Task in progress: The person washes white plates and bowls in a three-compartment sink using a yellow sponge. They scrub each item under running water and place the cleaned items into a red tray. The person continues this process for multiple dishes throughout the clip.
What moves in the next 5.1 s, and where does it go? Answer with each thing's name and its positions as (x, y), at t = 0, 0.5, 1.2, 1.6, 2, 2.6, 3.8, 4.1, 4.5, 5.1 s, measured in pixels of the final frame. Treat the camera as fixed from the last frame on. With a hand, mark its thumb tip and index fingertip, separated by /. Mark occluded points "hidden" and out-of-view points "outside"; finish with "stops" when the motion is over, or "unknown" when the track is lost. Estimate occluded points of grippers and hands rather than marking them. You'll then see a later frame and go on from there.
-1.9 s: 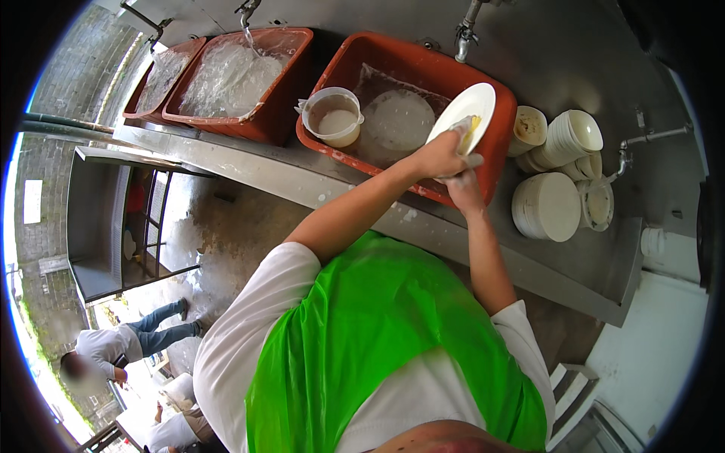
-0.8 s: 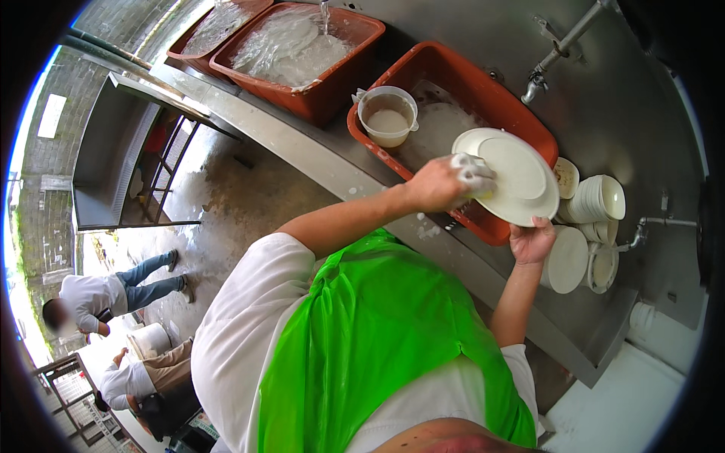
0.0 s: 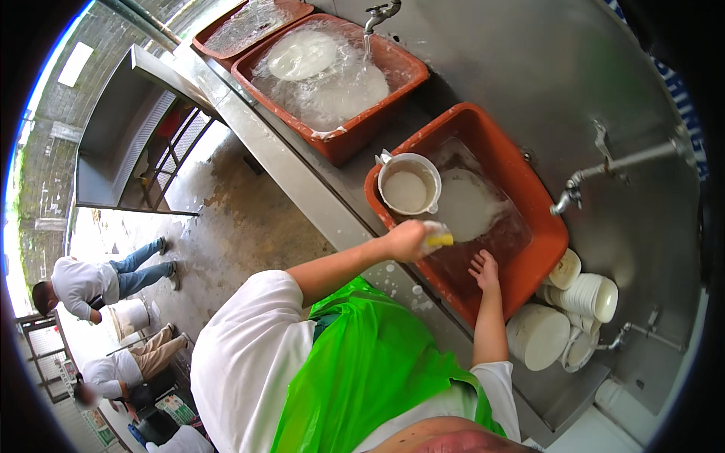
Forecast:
yellow sponge: (438, 238) (432, 254) (459, 234) (532, 262) (524, 273) (531, 296) (341, 130) (423, 179) (435, 254) (438, 252)
white plate with green leaf pattern: hidden hidden (471, 255) (479, 279) (503, 277) (489, 288) (396, 119) (333, 52) stops
left hand: (436, 249)/(446, 234) (426, 261)/(439, 250) (456, 236)/(463, 231) (515, 282)/(536, 270) (524, 299)/(525, 259) (523, 298)/(545, 288) (372, 125)/(373, 121) (430, 189)/(432, 180) (426, 258)/(438, 251) (430, 259)/(441, 251)
right hand: (483, 249)/(482, 248) (463, 234)/(474, 235) (484, 278)/(484, 264) (478, 315)/(487, 289) (476, 298)/(492, 274) (479, 318)/(493, 292) (535, 289)/(524, 268) (494, 262)/(490, 265) (479, 255)/(477, 264) (480, 267)/(480, 270)

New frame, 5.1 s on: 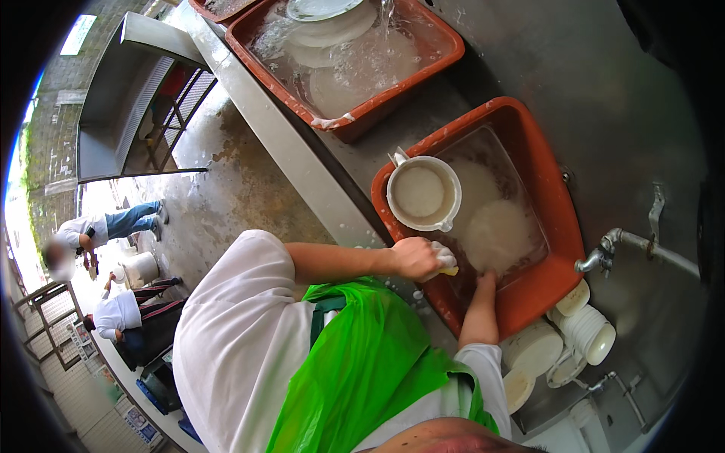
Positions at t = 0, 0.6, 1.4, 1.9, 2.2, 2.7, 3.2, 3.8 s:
yellow sponge: (446, 264) (463, 238) (529, 243) (508, 227) (521, 343) (510, 251) (410, 184) (445, 252)
plain white plate: (498, 237) (499, 251) (497, 291) (502, 306) (504, 313) (495, 324) (464, 240) (393, 58)
left hand: (437, 270)/(450, 264) (464, 251)/(470, 239) (520, 276)/(539, 240) (522, 256)/(516, 231) (504, 347)/(529, 350) (498, 281)/(506, 266) (437, 203)/(438, 191) (442, 253)/(446, 235)
right hand: (490, 264)/(490, 265) (498, 275)/(503, 264) (480, 329)/(498, 307) (490, 354)/(505, 328) (472, 340)/(487, 321) (479, 354)/(490, 334) (531, 369)/(534, 341) (512, 266)/(505, 271)

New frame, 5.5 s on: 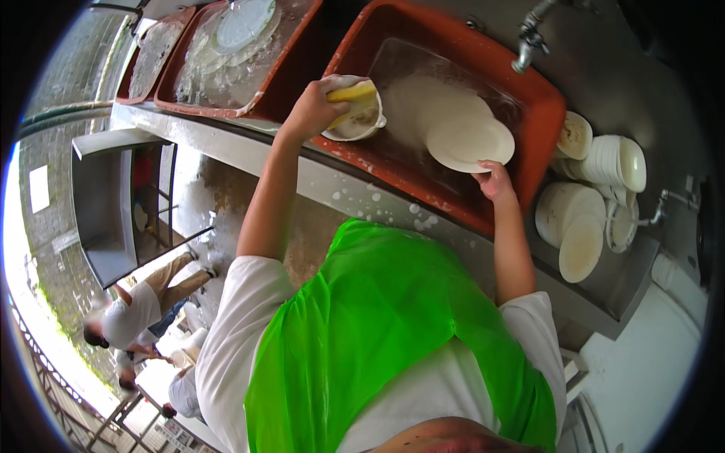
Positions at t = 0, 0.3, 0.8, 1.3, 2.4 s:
yellow sponge: (352, 93) (512, 168) (459, 89) (423, 60) (269, 126)
plain white plate: (470, 142) (475, 181) (468, 211) (475, 168) (260, 83)
left hand: (351, 105)/(362, 81) (500, 183)/(521, 168) (484, 119)/(475, 89) (448, 75)/(430, 58) (257, 110)/(265, 102)
right hand: (481, 157)/(478, 153) (485, 206)/(474, 176) (475, 203)/(469, 204) (489, 196)/(487, 169) (480, 134)/(478, 136)

